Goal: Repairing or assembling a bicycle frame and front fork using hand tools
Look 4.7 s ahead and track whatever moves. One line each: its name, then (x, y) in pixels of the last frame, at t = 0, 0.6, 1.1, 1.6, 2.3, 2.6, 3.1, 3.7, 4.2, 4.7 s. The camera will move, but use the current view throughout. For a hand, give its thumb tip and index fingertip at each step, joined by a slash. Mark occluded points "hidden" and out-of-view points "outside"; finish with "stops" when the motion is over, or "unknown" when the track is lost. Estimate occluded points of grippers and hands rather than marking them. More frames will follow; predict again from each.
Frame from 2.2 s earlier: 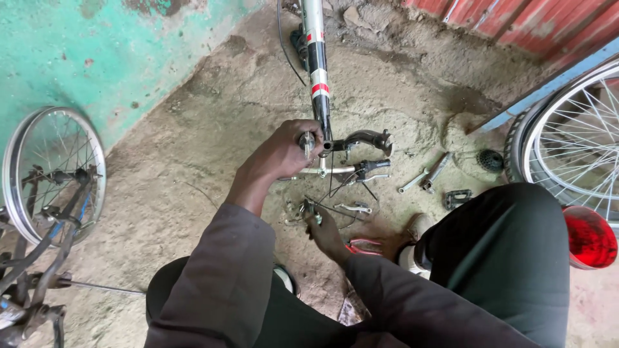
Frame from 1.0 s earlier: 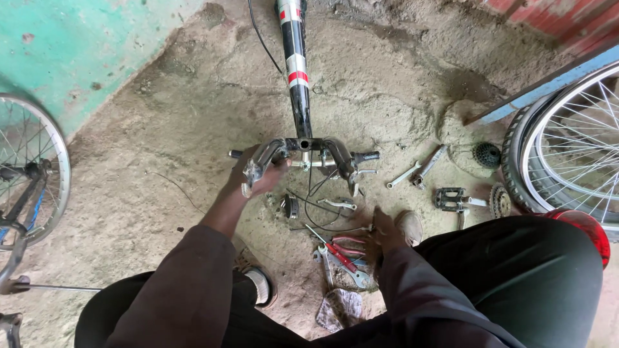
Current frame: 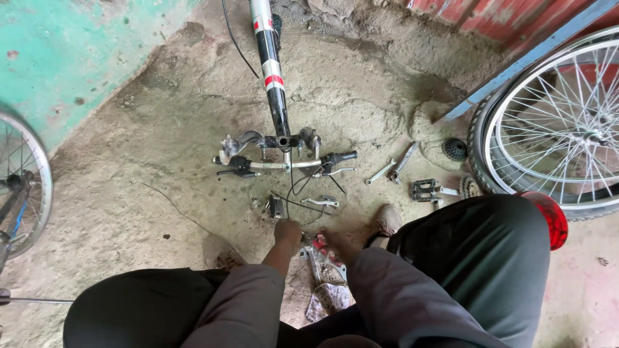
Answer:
silver brake arm: (308, 239) (299, 254) hidden hidden (296, 239) (296, 237) (301, 234) (307, 239) (302, 225) (290, 230)
black brake cable: (288, 201) (301, 225) (293, 229) (291, 233) (284, 221) (279, 199) (285, 195) (276, 193) (287, 192) (301, 188)
left hand: (301, 224)/(299, 235) (300, 263)/(301, 262) (298, 261)/(297, 268) (295, 258)/(295, 264) (287, 238)/(282, 240) (281, 219)/(284, 227) (288, 211)/(292, 213) (277, 203)/(284, 206) (283, 204)/(296, 204) (287, 205)/(291, 210)
right hand: (322, 229)/(328, 240) (315, 187)/(311, 187) (312, 184)/(311, 188) (313, 184)/(309, 185) (308, 229)/(310, 235) (302, 247)/(304, 256) (306, 242)/(316, 258) (313, 222)/(306, 223) (308, 214)/(303, 210) (316, 198)/(312, 197)

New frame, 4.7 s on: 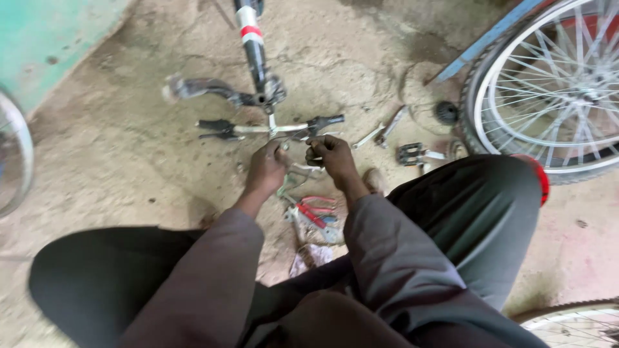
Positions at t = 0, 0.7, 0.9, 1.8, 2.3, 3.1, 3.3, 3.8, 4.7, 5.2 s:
silver brake arm: (285, 176) (361, 111) (366, 106) hidden hidden (306, 126) (302, 134) (288, 152) (303, 150) (302, 154)
folding hex key multi-tool: hidden hidden hidden hidden hidden (323, 172) (350, 165) (320, 162) (331, 156) (328, 178)
black brake cable: (298, 140) hidden hidden (303, 162) (303, 162) (303, 162) (303, 162) hidden hidden hidden
left hand: (282, 151)/(286, 157) (338, 94)/(346, 94) (352, 89)/(358, 89) (291, 125)/(291, 101) (288, 146)/(292, 144) (306, 137)/(304, 123) (301, 142)/(299, 134) (291, 153)/(289, 145) (316, 149)/(311, 148) (315, 149)/(313, 152)
right hand: (311, 145)/(308, 144) (488, 107)/(479, 102) (455, 131)/(451, 128) (354, 148)/(352, 147) (269, 197)/(263, 190) (318, 179)/(324, 172) (347, 152)/(350, 141) (340, 142)/(326, 138) (318, 152)/(323, 146) (325, 154)/(322, 159)

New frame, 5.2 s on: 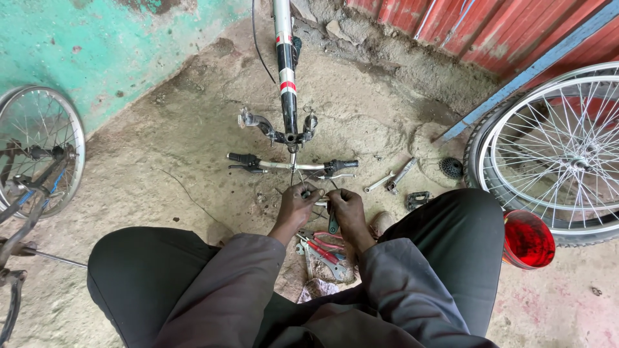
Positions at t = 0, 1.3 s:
left hand: (322, 190)/(320, 192) (320, 198)/(311, 206)
right hand: (331, 196)/(328, 200) (329, 184)/(331, 186)

